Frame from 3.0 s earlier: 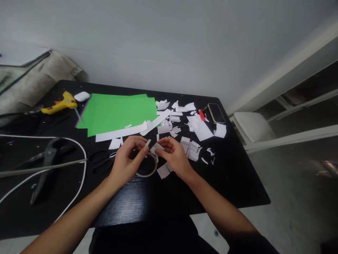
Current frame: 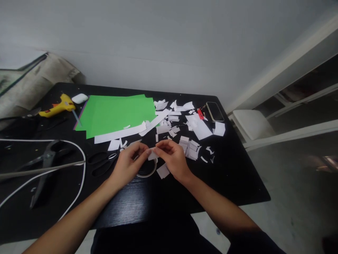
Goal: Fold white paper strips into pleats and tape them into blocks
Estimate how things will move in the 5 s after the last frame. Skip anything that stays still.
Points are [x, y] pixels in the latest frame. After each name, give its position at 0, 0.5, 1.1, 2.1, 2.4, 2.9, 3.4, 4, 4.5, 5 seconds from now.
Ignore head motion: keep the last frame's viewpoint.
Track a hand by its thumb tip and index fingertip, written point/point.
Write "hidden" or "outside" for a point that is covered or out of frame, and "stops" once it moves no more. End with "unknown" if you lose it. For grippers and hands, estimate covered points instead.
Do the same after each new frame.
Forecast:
small folded white paper block: [153, 154] [154, 150] [152, 152] [152, 152] [152, 152] [152, 153] [152, 152] [150, 150] [153, 149] [155, 147]
right hand: [153, 149]/[156, 146] [156, 146]/[158, 143] [155, 150]/[151, 150] [155, 150]/[151, 150] [155, 151]/[150, 152] [155, 150]/[152, 151] [155, 150]/[152, 151] [167, 141]/[161, 143] [154, 153]/[154, 145] [157, 148]/[162, 142]

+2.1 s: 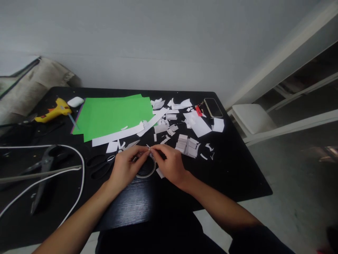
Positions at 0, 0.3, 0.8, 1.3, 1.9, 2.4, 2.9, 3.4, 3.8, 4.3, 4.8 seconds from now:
left hand: [149, 153]/[149, 152] [149, 154]/[149, 153] [149, 153]/[150, 152] [149, 152]/[149, 151] [143, 148]/[142, 149] [146, 148]/[148, 148] [150, 150]/[148, 154] [149, 153]/[148, 154] stops
right hand: [153, 150]/[149, 150] [153, 151]/[148, 152] [153, 150]/[150, 151] [153, 150]/[150, 151] [165, 141]/[159, 142] [152, 153]/[152, 145] [155, 148]/[160, 142] [152, 151]/[149, 152] stops

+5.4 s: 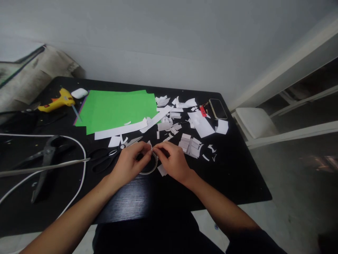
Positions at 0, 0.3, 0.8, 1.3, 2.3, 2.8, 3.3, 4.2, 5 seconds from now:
right hand: [155, 149]/[153, 152] [155, 148]/[153, 152] [157, 150]/[156, 154] [156, 145]/[161, 136] [153, 150]/[159, 139] [154, 149]/[162, 139] [156, 148]/[154, 149] [156, 149]/[153, 151] [173, 140]/[166, 139]

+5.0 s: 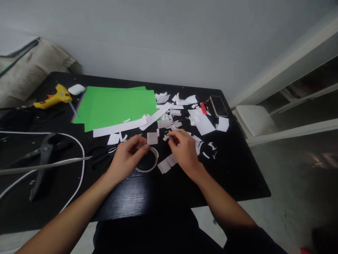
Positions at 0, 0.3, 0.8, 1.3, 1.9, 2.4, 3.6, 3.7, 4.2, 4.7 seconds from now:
small folded white paper block: [152, 138] [155, 138] [157, 141] [157, 146] [158, 152] [154, 152] [145, 146] [143, 146] [144, 149] [149, 155]
long pleated white paper block: [167, 164] [167, 164] [167, 164] [167, 164] [167, 164] [167, 164] [171, 154] [169, 153] [163, 158] [163, 160]
left hand: [150, 145]/[148, 147] [153, 146]/[151, 147] [153, 146]/[153, 146] [152, 149]/[152, 152] [156, 160]/[153, 157] [150, 151]/[145, 154] [142, 147]/[135, 151] [140, 147]/[135, 151] [139, 159]/[136, 159] [143, 167]/[143, 166]
right hand: [173, 137]/[166, 137] [160, 141]/[160, 134] [161, 142]/[164, 132] [158, 146]/[158, 139] [162, 151]/[163, 145] [170, 165]/[163, 160] [159, 163]/[171, 150] [158, 163]/[171, 147] [154, 157]/[155, 157] [149, 155]/[155, 160]

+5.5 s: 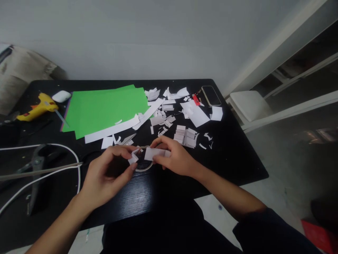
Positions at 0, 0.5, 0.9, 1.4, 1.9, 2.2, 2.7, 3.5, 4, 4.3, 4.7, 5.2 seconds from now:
small folded white paper block: [134, 157] [138, 163] [141, 162] [142, 161] [143, 161] [143, 160] [143, 160] [147, 159] [141, 160] stops
left hand: [135, 166]/[131, 159] [138, 170]/[139, 161] [140, 170]/[144, 160] [141, 168]/[147, 160] [141, 169]/[146, 161] [141, 168]/[147, 160] [140, 168]/[148, 160] [140, 172]/[148, 164] [137, 166]/[138, 154] [138, 163]/[139, 160] [140, 163]/[140, 161] [141, 160]/[140, 161]
right hand: [154, 159]/[151, 150] [148, 160]/[147, 152] [147, 162]/[146, 153] [149, 161]/[145, 152] [151, 161]/[145, 152] [152, 159]/[144, 151] [152, 159]/[144, 151] [147, 165]/[147, 156] [146, 164]/[146, 157] stops

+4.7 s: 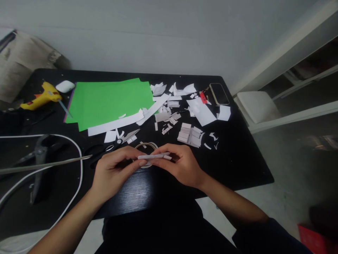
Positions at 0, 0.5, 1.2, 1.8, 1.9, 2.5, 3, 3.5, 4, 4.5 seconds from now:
small folded white paper block: [144, 157] [143, 156] [146, 143] [143, 145] [143, 145] [143, 144] [143, 144] [143, 144] [136, 136] [144, 144]
long pleated white paper block: [159, 156] [158, 154] [158, 142] [155, 145] [154, 145] [154, 142] [155, 143] [156, 142] [153, 135] [157, 144]
left hand: [143, 160]/[143, 158] [145, 157]/[144, 157] [152, 143]/[147, 149] [150, 143]/[147, 147] [150, 144]/[148, 147] [148, 149]/[150, 138] [147, 149]/[148, 137] [148, 149]/[149, 137] [138, 140]/[135, 130] [149, 151]/[144, 137]
right hand: [150, 162]/[149, 156] [149, 160]/[149, 155] [149, 145]/[151, 141] [151, 145]/[154, 145] [151, 146]/[154, 145] [152, 143]/[152, 136] [150, 152]/[150, 137] [151, 152]/[153, 135] [159, 141]/[161, 127] [154, 148]/[152, 137]

